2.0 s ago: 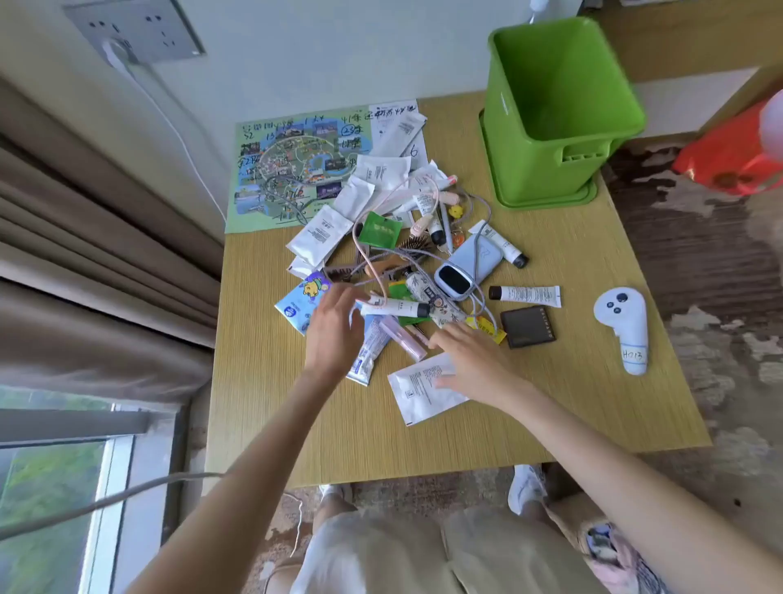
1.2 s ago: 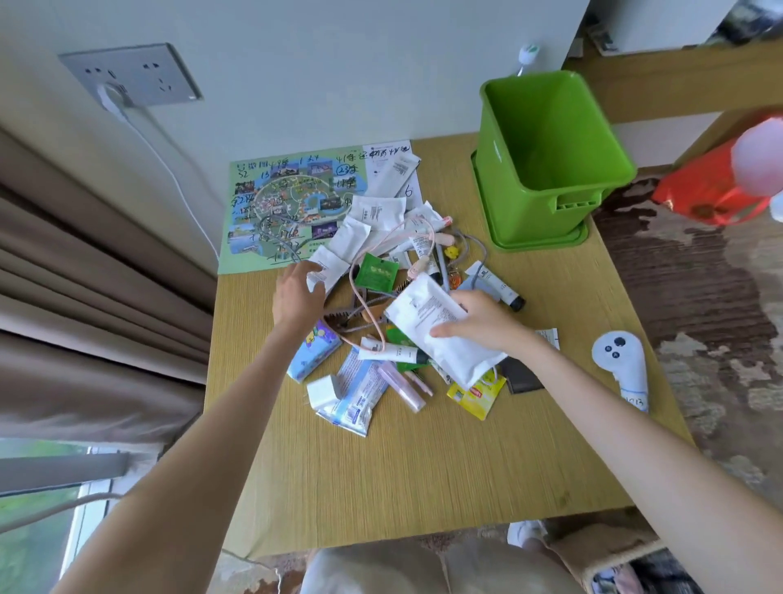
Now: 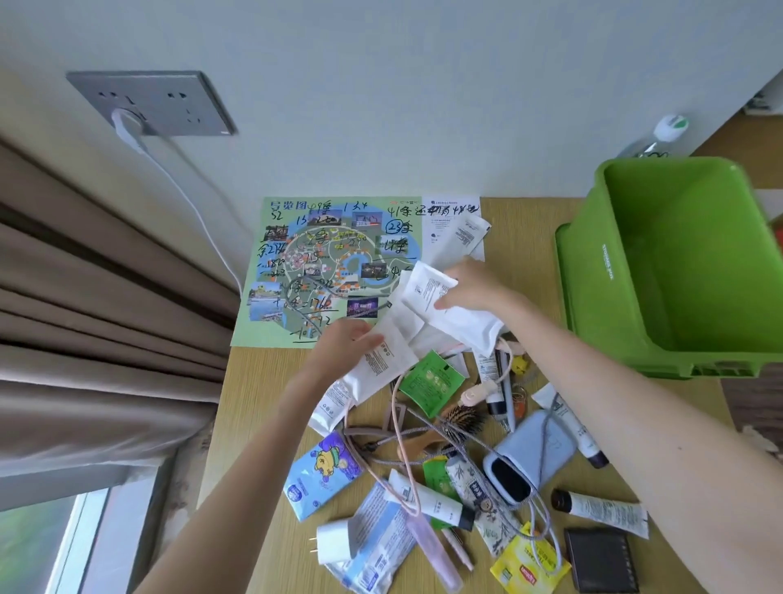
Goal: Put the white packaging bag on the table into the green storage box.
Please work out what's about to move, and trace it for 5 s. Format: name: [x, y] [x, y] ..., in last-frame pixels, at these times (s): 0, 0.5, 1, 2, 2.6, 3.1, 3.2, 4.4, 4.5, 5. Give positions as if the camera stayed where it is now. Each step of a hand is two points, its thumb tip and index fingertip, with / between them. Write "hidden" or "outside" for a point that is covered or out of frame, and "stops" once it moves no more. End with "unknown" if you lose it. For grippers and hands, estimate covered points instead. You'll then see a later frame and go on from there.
wide white packaging bag: [465, 323] [469, 296] [731, 206] [668, 302] hidden hidden hidden hidden hidden hidden
small white sachet: [426, 289] [428, 255] [681, 138] hidden hidden hidden hidden hidden hidden hidden
bunch of white packaging bags: [374, 361] [363, 327] [525, 233] [749, 215] [628, 279] [636, 273] stops
long flat white packet: [459, 241] [459, 241] [459, 241] [459, 241] [463, 245] [452, 245] [450, 249] [359, 301] [375, 286] [605, 228]
narrow white toothbrush packet: [446, 351] [446, 351] [446, 351] [446, 351] [446, 351] [446, 351] [466, 320] [463, 254] [512, 221] [746, 208]
left hand: [380, 334]/[376, 345] [361, 294]/[354, 312] [501, 171]/[491, 195] [659, 177]/[652, 164] [473, 264]/[468, 252] [452, 281]/[428, 254] [448, 287]/[424, 255] [364, 290]/[351, 288] [381, 274]/[367, 273] [599, 209]/[594, 209]
right hand: [434, 306]/[450, 295] [446, 275]/[468, 262] [736, 179]/[744, 171] [737, 194]/[724, 187] [627, 271]/[647, 278] [536, 263]/[524, 254] [509, 288]/[498, 283] [482, 275]/[481, 256] [506, 239]/[522, 227] [712, 202]/[731, 209]

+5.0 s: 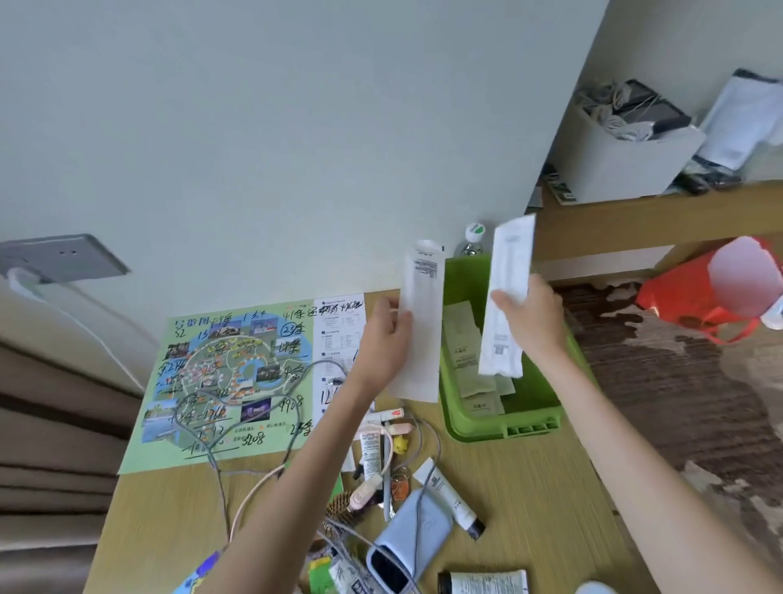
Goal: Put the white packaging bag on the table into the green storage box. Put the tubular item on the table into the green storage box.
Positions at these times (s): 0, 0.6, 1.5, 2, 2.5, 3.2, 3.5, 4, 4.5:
long flat white packet: [420, 321] [502, 315] [479, 357] stops
narrow white toothbrush packet: [508, 295] [463, 340] hidden hidden hidden hidden hidden hidden hidden
white pen with orange tip: [383, 415] [381, 416] [377, 417] [348, 382] [373, 432] [345, 419] [327, 416] [329, 420] [332, 425]
white tube with black cap: [448, 497] [448, 497] [448, 497] [430, 478] [440, 474] [404, 449] [380, 455] [406, 455] [410, 473]
white tube with black cap: [372, 456] [372, 456] [372, 456] [372, 456] [372, 460] [358, 474] [342, 466] [350, 471] [368, 468]
gray pen: [388, 478] [388, 478] [388, 478] [388, 478] [388, 478] [388, 478] [374, 471] [388, 452] [391, 475]
left hand: [404, 309]/[406, 308] [452, 321]/[447, 323] [367, 425]/[366, 414] [343, 399]/[338, 395] [389, 458]/[361, 458] [359, 450]/[344, 467] [340, 445]/[328, 451] [350, 446]/[336, 455] [353, 460]/[348, 473]
right hand: [496, 290]/[513, 292] [506, 306]/[507, 305] [409, 406]/[402, 400] [447, 468]/[443, 461] [446, 481]/[447, 459] [396, 462]/[408, 461] [370, 467]/[389, 475] [372, 457]/[381, 467] [356, 471]/[389, 491]

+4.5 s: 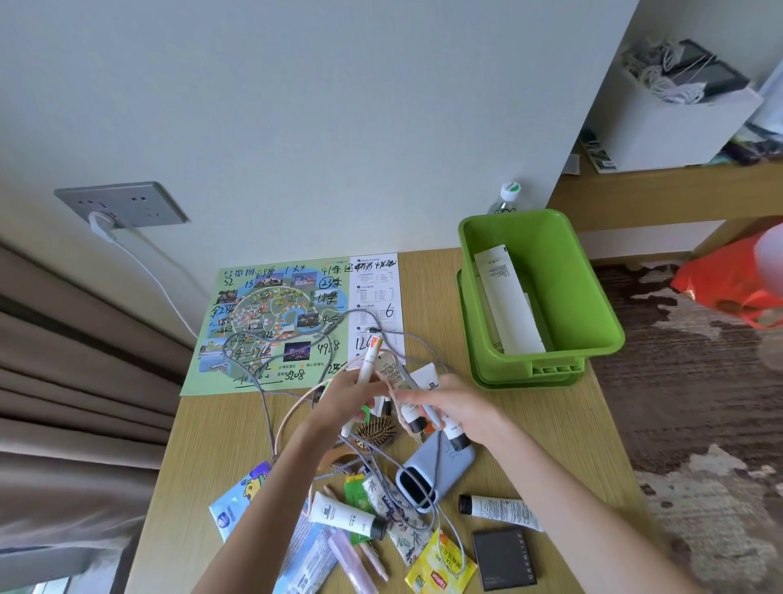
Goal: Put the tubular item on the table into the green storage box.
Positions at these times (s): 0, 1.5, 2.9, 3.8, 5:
white pen with orange tip: [367, 365] [440, 255] hidden hidden hidden
white tube with black cap: [439, 405] [509, 306] [542, 317] stops
white tube with black cap: [403, 394] [498, 295] hidden hidden hidden
green tea sachet: [357, 399] [357, 399] [357, 399] [357, 399] [324, 398]
white pen with black tip: hidden [398, 385] hidden [389, 385] [273, 379]
left hand: [389, 387]/[385, 396] [443, 257]/[448, 289] [530, 265]/[530, 259] [393, 394]/[378, 397] [278, 392]/[283, 389]
right hand: [392, 394]/[420, 416] [497, 306]/[515, 306] [595, 302]/[596, 264] [441, 415]/[423, 414] [337, 418]/[336, 378]

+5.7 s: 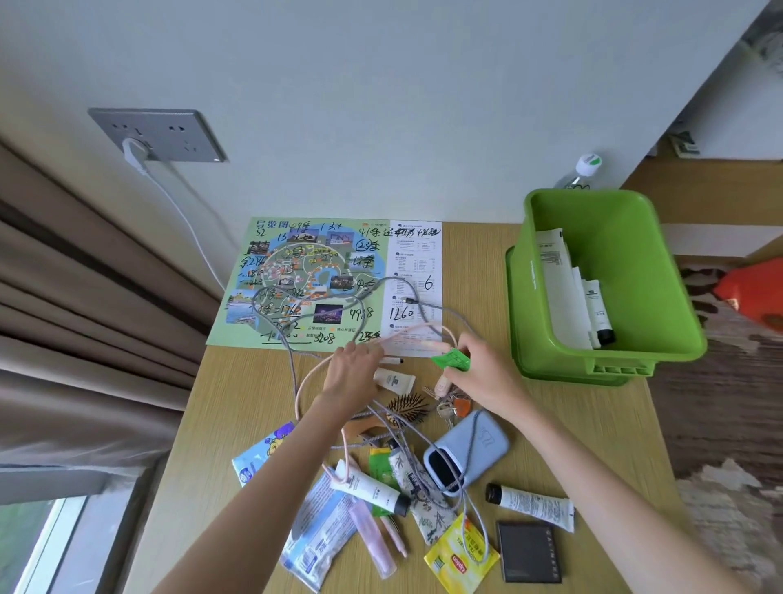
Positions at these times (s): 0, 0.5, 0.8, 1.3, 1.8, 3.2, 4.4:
white tube with black cap: [531, 505] [531, 505] [513, 499] [551, 451] [635, 292] [604, 296] [604, 296]
green tea sachet: [451, 360] [509, 423] [515, 477] [556, 421] [638, 272] hidden hidden
white pen with black tip: [387, 360] [421, 358] [426, 394] [456, 376] [534, 250] hidden hidden
mini white toothpaste tube: [394, 381] [429, 362] [437, 395] [467, 381] [550, 254] hidden hidden
left hand: [374, 373]/[379, 350] [428, 375]/[415, 383] [449, 413]/[442, 431] [481, 397]/[463, 405] [558, 265]/[537, 281] [610, 278]/[597, 295] [369, 532]/[396, 503]
right hand: [446, 366]/[458, 363] [500, 443]/[504, 434] [507, 518]/[517, 481] [545, 436]/[565, 447] [641, 267]/[659, 266] [671, 302]/[687, 265] outside/[453, 519]

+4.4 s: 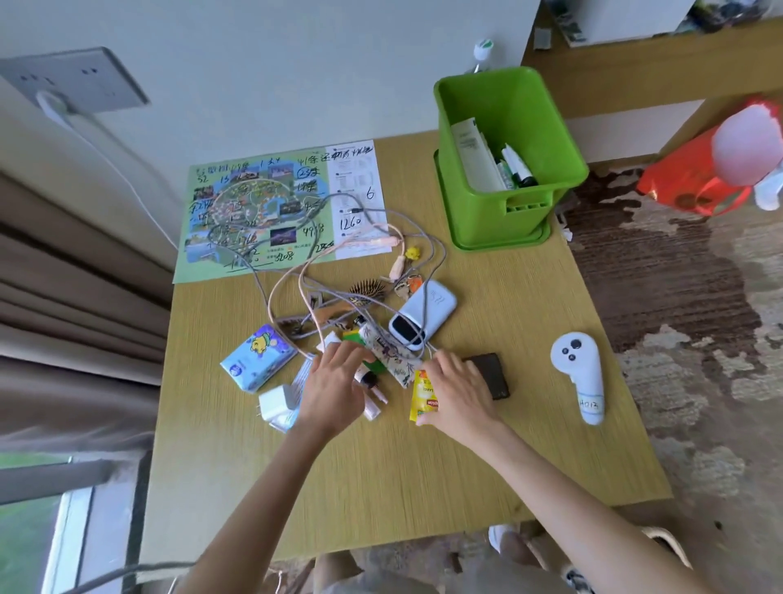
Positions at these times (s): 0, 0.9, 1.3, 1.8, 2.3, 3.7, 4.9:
white tube with black cap: [351, 365] [304, 355] [269, 384] [321, 377] [346, 377] [367, 337] [423, 77]
green tea sachet: [363, 349] [363, 349] [363, 349] [363, 349] [363, 349] [379, 373] [469, 113]
yellow Lipton tea sachet: [425, 394] [409, 356] [393, 366] [395, 384] [388, 390] [460, 396] [551, 150]
patterned coffee stick packet: [390, 353] [390, 353] [390, 353] [374, 344] [372, 341] [451, 342] [559, 65]
translucent pink tube: [368, 405] [368, 405] [368, 405] [368, 405] [367, 411] hidden [442, 73]
left hand: [352, 385]/[370, 358] [299, 332]/[305, 341] [285, 391]/[268, 396] [331, 383]/[313, 392] [361, 386]/[344, 409] [378, 371]/[352, 349] [465, 95]/[451, 95]
right hand: [415, 419]/[420, 363] [420, 362]/[423, 343] [399, 379]/[389, 367] [388, 342]/[396, 350] [382, 360]/[398, 337] [436, 360]/[448, 363] [548, 112]/[562, 123]

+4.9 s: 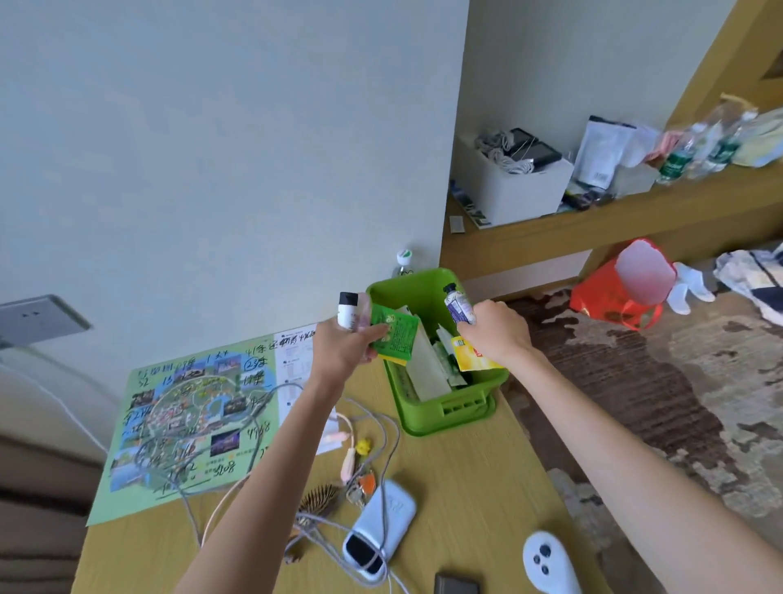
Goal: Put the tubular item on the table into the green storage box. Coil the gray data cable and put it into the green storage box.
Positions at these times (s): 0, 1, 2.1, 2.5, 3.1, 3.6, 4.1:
white tube with black cap: [347, 315] [390, 314] [424, 315] [437, 333] [423, 367] stops
green tea sachet: [394, 334] [436, 339] [465, 385] stops
yellow Lipton tea sachet: [473, 354] [451, 326] [452, 381] stops
patterned coffee stick packet: [460, 307] [443, 354] [443, 354] hidden hidden hidden hidden
translucent pink tube: [363, 311] [405, 313] hidden hidden hidden hidden hidden
left hand: [386, 329]/[373, 332] [431, 334]/[411, 330] [429, 325]/[416, 325] [457, 344]/[429, 338] [351, 344]/[357, 340] [282, 470]/[289, 463] [255, 472]/[253, 452]
right hand: [463, 325]/[477, 336] [448, 303]/[442, 311] [474, 335]/[469, 317] [488, 348]/[489, 315] [448, 358]/[447, 327] [356, 468]/[346, 472] [354, 443]/[346, 423]

